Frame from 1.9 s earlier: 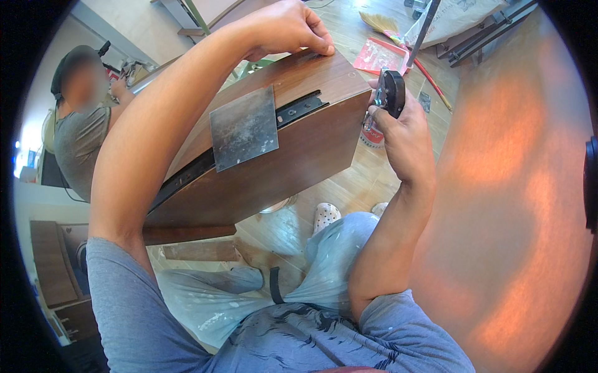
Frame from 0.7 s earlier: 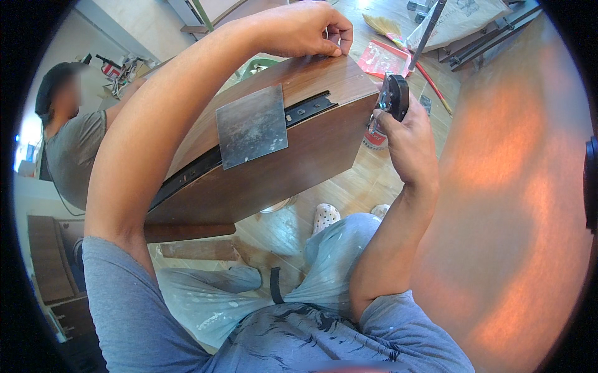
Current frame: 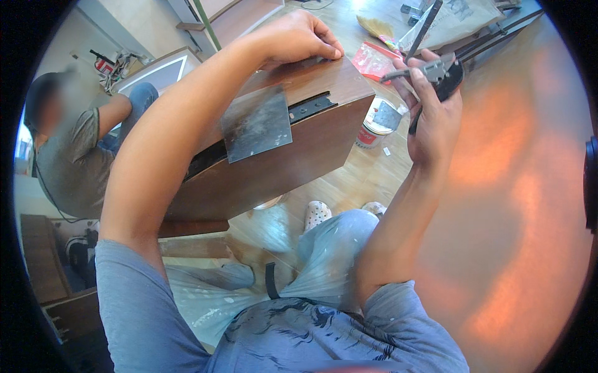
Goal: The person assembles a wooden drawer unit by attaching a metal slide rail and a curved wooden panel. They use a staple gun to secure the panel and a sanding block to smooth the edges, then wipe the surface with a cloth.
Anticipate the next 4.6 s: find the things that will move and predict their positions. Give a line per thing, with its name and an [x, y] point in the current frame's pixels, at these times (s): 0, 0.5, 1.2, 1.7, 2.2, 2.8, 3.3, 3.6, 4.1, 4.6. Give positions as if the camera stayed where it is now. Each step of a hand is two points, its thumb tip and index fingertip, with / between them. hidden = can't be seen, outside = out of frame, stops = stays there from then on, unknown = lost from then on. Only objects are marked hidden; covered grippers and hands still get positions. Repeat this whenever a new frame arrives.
black and chrome hole punch: [437, 76] [391, 27] [399, 34] [399, 37] [402, 40] [396, 41] stops
right hand: [420, 67]/[424, 54] [372, 28]/outside [375, 32]/[399, 2] [380, 35]/[408, 9] [376, 39]/[408, 19] [375, 38]/[405, 11] [368, 43]/[397, 15] stops

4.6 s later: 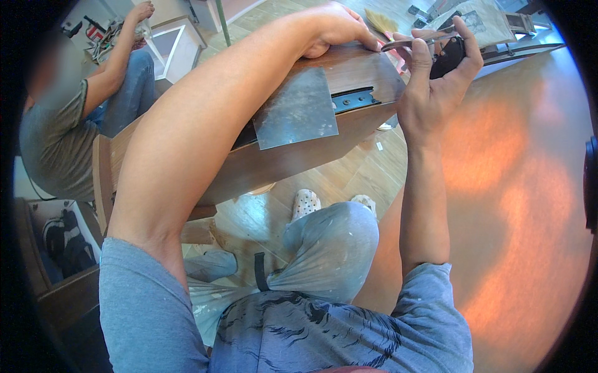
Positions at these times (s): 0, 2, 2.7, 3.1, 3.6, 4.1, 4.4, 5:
black and chrome hole punch: [445, 51] [453, 107] [461, 110] [422, 145] [306, 233] [187, 268] [179, 321] [197, 347]
wood-grain veneer strip with punched holes: [196, 233] [196, 233] [196, 233] [152, 223] [123, 215] [112, 283] [115, 320] [166, 312]
left hand: [373, 48]/[366, 42] [240, 278]/[226, 279] [265, 237]/[263, 231] [282, 234]/[279, 230] [221, 235]/[224, 232] [116, 282]/[113, 278] outside/[126, 363] [169, 355]/[162, 351]
right hand: [418, 38]/[452, 21] [469, 116]/[468, 101] [467, 151]/[499, 117] unknown

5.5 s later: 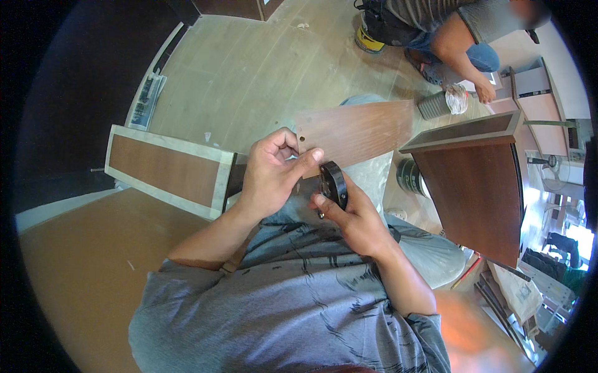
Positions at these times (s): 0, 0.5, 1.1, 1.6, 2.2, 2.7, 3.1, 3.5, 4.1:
black and chrome hole punch: [332, 186] [327, 185] [341, 199] [343, 198] [341, 198] [356, 212] [374, 214] [368, 210] [384, 215]
wood-grain veneer strip with punched holes: [355, 133] [345, 129] [378, 133] [398, 143] [393, 147] [386, 146] [382, 145] [381, 145] [375, 143]
left hand: [318, 154]/[305, 155] [312, 160]/[304, 166] [328, 182]/[328, 178] [331, 189]/[332, 183] [335, 174]/[336, 181] [335, 173]/[335, 179] [328, 158]/[327, 165] [326, 148]/[325, 156] [333, 147]/[334, 150]
right hand: [316, 199]/[319, 179] [311, 201]/[322, 197] [329, 208]/[338, 210] [333, 210]/[347, 213] [334, 212]/[347, 216] [352, 230]/[351, 216] [368, 235]/[362, 221] [365, 228]/[363, 219] [402, 228]/[364, 203]

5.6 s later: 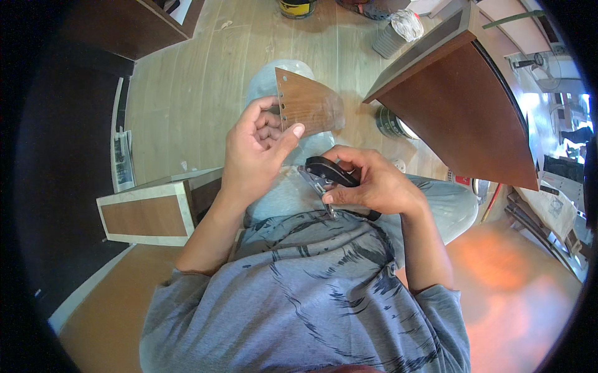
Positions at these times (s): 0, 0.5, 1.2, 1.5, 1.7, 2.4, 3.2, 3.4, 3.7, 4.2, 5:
black and chrome hole punch: [324, 175] [322, 171] [320, 195] [274, 189] [274, 185] [270, 191] [281, 202] stops
rectangular metal scraper: hidden hidden hidden [537, 141] [537, 141] [517, 162] [323, 198] [322, 198] [321, 198] [316, 198] [314, 200]
left hand: [297, 125]/[284, 105] [297, 179]/[297, 160] [305, 202]/[303, 178] [264, 171]/[267, 167] [266, 169]/[268, 168] [261, 181]/[276, 180] [273, 192]/[287, 188] [273, 194]/[289, 188] [276, 196]/[290, 190] [278, 194]/[293, 189] [277, 197]/[289, 196]
right hand: [324, 203]/[319, 172] [327, 191]/[319, 164] [320, 185]/[305, 208] [399, 212]/[381, 194] [540, 182]/[545, 167] [500, 176]/[494, 165] [322, 223]/[307, 206] [319, 223]/[308, 205] [319, 224]/[312, 204] [322, 221]/[308, 205] [319, 219]/[310, 209]

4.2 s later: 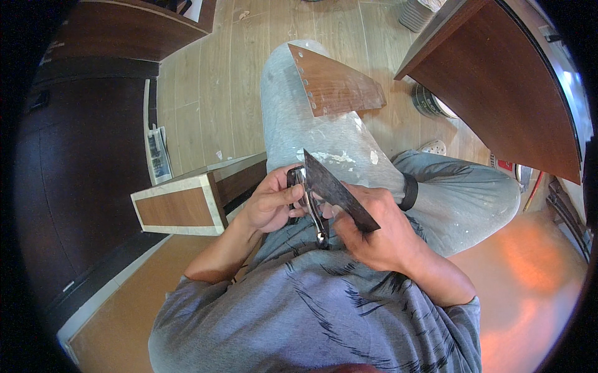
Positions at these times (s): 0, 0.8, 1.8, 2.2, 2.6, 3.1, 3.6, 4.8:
black and chrome hole punch: [306, 195] [306, 197] [304, 197] [283, 193] [273, 188] [289, 192] [267, 192] [301, 202]
rectangular metal scraper: [336, 191] [334, 193] [347, 184] [367, 170] [319, 171] [315, 156] [320, 171] [337, 176]
left hand: [298, 187]/[316, 180] [298, 190]/[313, 188] [295, 190]/[307, 188] [270, 186]/[287, 181] [264, 188]/[278, 173] [284, 187]/[292, 173] [254, 183]/[273, 179] [286, 186]/[314, 178]
right hand: [344, 216]/[329, 199] [340, 214]/[331, 203] [343, 217]/[340, 216] [365, 195]/[368, 183] [340, 168]/[347, 141] [305, 193]/[305, 184] [337, 186]/[343, 154] [339, 192]/[334, 165]

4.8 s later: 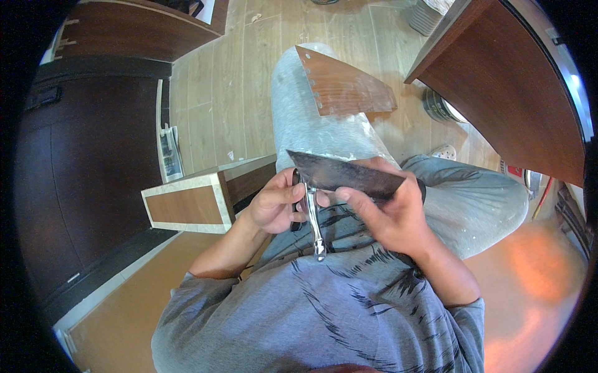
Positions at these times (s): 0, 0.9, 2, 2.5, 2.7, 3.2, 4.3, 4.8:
black and chrome hole punch: [308, 202] [310, 198] [312, 198] [313, 196] [315, 204] [312, 202] [314, 204] [297, 177]
rectangular metal scraper: [344, 176] [336, 191] [339, 183] [332, 192] [348, 171] [345, 182] [359, 170] [376, 166]
left hand: [294, 186]/[322, 180] [295, 185]/[319, 176] [297, 186]/[320, 179] [301, 190]/[320, 179] [302, 193]/[322, 185] [298, 190]/[321, 178] [303, 194]/[323, 191] [312, 186]/[304, 183]
right hand: [346, 193]/[341, 166] [349, 200]/[330, 178] [346, 195]/[339, 174] [346, 200]/[329, 181] [345, 187]/[344, 182] [346, 193]/[346, 178] [352, 191]/[349, 185] [374, 181]/[375, 173]

